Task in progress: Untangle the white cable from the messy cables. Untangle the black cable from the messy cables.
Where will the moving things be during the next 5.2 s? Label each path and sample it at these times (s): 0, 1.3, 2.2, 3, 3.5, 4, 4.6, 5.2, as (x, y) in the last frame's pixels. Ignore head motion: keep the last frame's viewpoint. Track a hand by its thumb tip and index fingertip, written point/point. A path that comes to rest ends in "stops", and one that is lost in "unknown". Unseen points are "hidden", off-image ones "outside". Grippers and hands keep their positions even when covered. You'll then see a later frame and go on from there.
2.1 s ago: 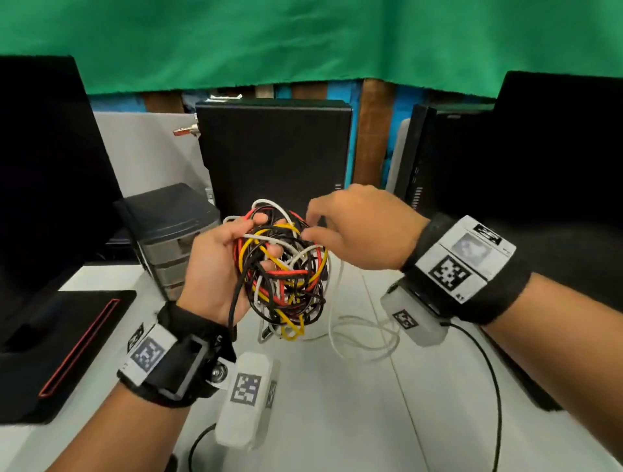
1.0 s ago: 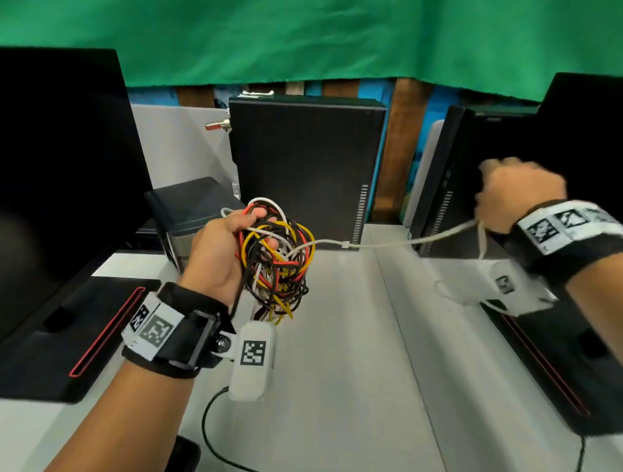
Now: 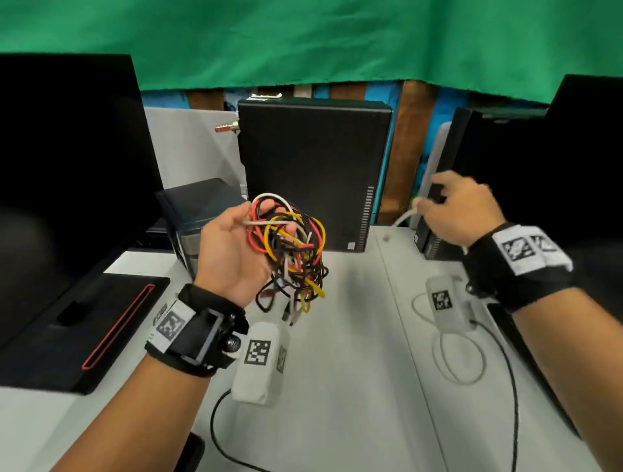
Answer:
tangled bundle of multicolored cables: (288, 253) (361, 317) (388, 327) (337, 238) (331, 228) (346, 238) (355, 245) (329, 232)
white cable: (443, 341) (401, 263) stops
left hand: (257, 205)/(275, 208) (338, 245)/(360, 269) (381, 309)/(382, 302) (298, 223)/(325, 225) (288, 213)/(315, 215) (296, 214)/(330, 210) (315, 219)/(322, 203) (304, 217)/(279, 192)
right hand: (412, 200)/(425, 189) (405, 324)/(385, 285) (416, 324)/(429, 288) (345, 269)/(339, 273) (362, 285)/(368, 265) (372, 271)/(369, 271) (428, 270)/(402, 240) (386, 245)/(374, 225)

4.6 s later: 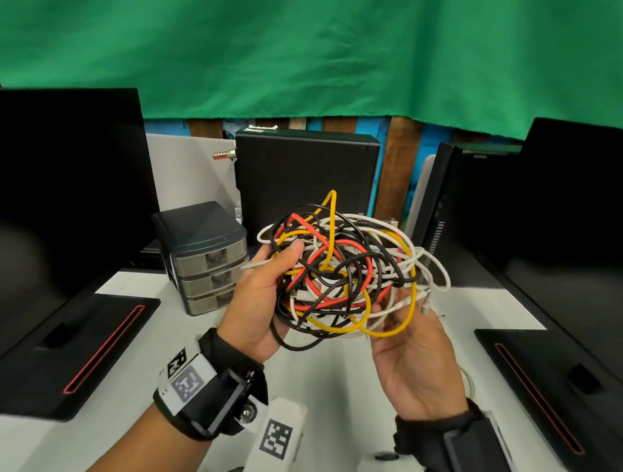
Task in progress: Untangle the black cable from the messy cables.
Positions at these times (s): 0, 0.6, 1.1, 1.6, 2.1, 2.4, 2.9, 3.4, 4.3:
tangled bundle of multicolored cables: (341, 272) (316, 259) (288, 256) (280, 258) (317, 267) (326, 268) (311, 270) (318, 274) (345, 279)
black cable: hidden hidden hidden (331, 339) (369, 318) (366, 309) (374, 322) (376, 310) (349, 185)
left hand: (303, 247)/(311, 231) (293, 244)/(271, 220) (284, 245)/(258, 224) (263, 238)/(269, 229) (318, 274)/(318, 241) (346, 286)/(332, 235) (336, 277)/(320, 236) (349, 290)/(330, 245) (364, 320)/(364, 252)
right hand: (405, 298)/(385, 268) (367, 274)/(357, 254) (326, 297)/(329, 309) (342, 336)/(348, 333) (372, 333)/(372, 335) (361, 307)/(355, 323) (371, 325)/(370, 337) (372, 315)/(369, 315) (350, 193)/(355, 208)

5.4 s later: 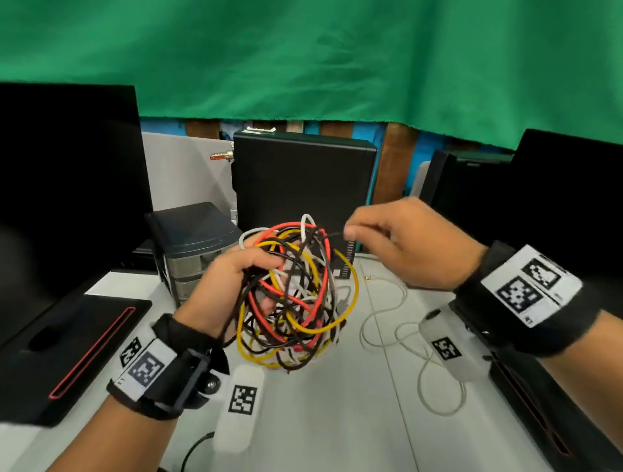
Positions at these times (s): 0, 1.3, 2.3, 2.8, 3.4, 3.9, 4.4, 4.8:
tangled bundle of multicolored cables: (294, 295) (284, 296) (263, 270) (260, 289) (209, 277) (250, 261) (261, 248) (239, 252)
black cable: (339, 234) (380, 302) (293, 286) (300, 254) (320, 269) (338, 367) (332, 334) (326, 276)
left hand: (280, 265)/(296, 245) (269, 233)/(275, 255) (235, 237)/(242, 240) (231, 265)/(238, 270) (179, 256)/(169, 266) (235, 226)/(251, 228) (257, 226)/(255, 211) (224, 217)/(231, 212)
right hand: (344, 228)/(344, 234) (349, 266)/(336, 262) (295, 276)/(290, 286) (309, 239)/(299, 205) (359, 281)/(375, 252) (291, 293)/(299, 272) (310, 279)/(303, 293) (353, 287)/(341, 301)

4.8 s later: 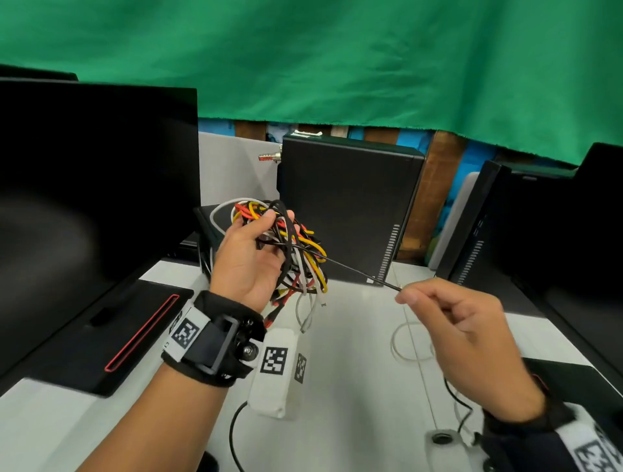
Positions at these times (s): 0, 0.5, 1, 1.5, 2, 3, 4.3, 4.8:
tangled bundle of multicolored cables: (287, 251) (308, 256) (287, 246) (324, 257) (269, 246) (273, 238) (308, 240) (299, 248)
black cable: (380, 281) (367, 289) (362, 283) (430, 223) (430, 223) (337, 310) (389, 184) (390, 207)
left hand: (277, 216)/(281, 212) (325, 242)/(291, 212) (288, 219)/(278, 207) (321, 236)/(311, 221) (252, 210)/(253, 208) (271, 198)/(246, 194) (284, 206)/(284, 205) (285, 202)/(283, 201)
right hand: (409, 295)/(394, 308) (368, 297)/(355, 302) (388, 290)/(378, 310) (482, 216)/(464, 234) (538, 225)/(512, 245) (314, 262)/(305, 243) (421, 153)/(420, 173) (420, 195)/(415, 216)

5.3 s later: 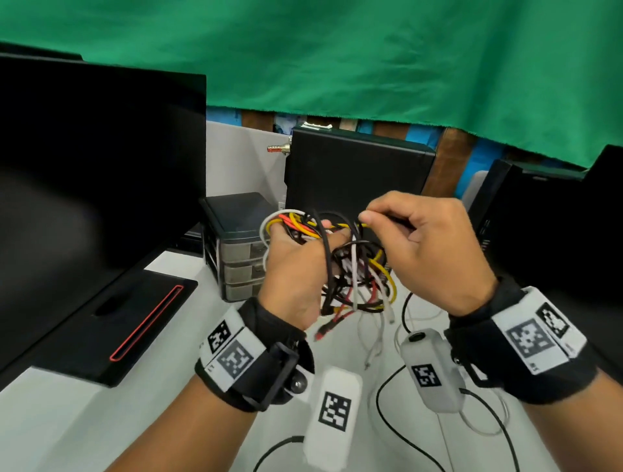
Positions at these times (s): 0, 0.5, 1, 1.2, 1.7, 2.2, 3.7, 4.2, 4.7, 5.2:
tangled bundle of multicolored cables: (341, 263) (351, 263) (276, 237) (277, 235) (324, 269) (358, 301) (407, 336) (421, 345) (419, 332) (408, 322)
black cable: (399, 321) (386, 375) (438, 336) (448, 355) (427, 422) (566, 424) (609, 364) stops
left hand: (347, 229)/(318, 214) (356, 239)/(337, 213) (282, 211)/(292, 200) (274, 212)/(285, 202) (312, 240)/(335, 239) (353, 270)/(357, 263) (386, 287)/(410, 287) (415, 329)/(416, 302) (410, 307)/(413, 290) (390, 286)/(412, 283)
right hand: (367, 208)/(365, 219) (395, 198)/(387, 211) (435, 194)/(435, 212) (447, 188)/(455, 201) outside (549, 225)/(564, 255) (505, 400)/(450, 376) (498, 381)/(475, 355) (509, 367)/(490, 360) (498, 379)/(504, 374)

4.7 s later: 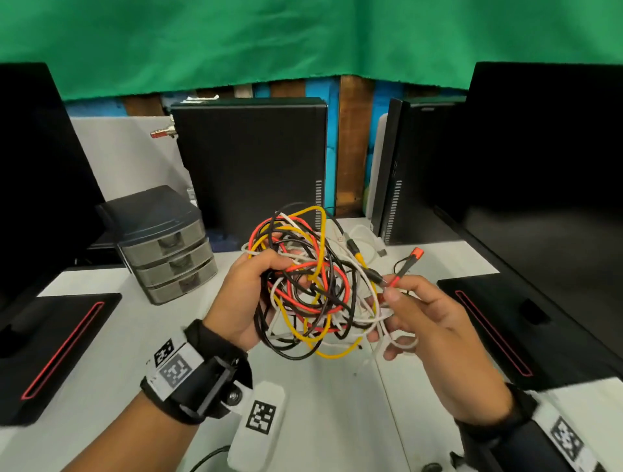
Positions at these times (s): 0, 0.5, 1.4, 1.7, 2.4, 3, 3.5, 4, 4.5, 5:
tangled bundle of multicolored cables: (311, 284) (304, 278) (310, 273) (296, 273) (321, 291) (316, 292) (323, 299) (324, 291) (350, 301) (379, 325)
left hand: (296, 263)/(308, 246) (281, 247)/(300, 239) (281, 259)/(301, 231) (256, 255)/(282, 232) (276, 269)/(289, 274) (279, 265)/(296, 260) (301, 267)/(313, 255) (297, 250)/(306, 238) (363, 294)/(375, 251) (342, 268)/(350, 239)
right hand: (389, 294)/(377, 292) (374, 308)/(379, 301) (396, 301)/(405, 303) (371, 320)/(368, 319) (372, 309)/(373, 331) (348, 329)/(367, 351) (374, 313)/(371, 305) (397, 294)/(396, 302) (358, 323)/(369, 282) (409, 293)/(404, 287)

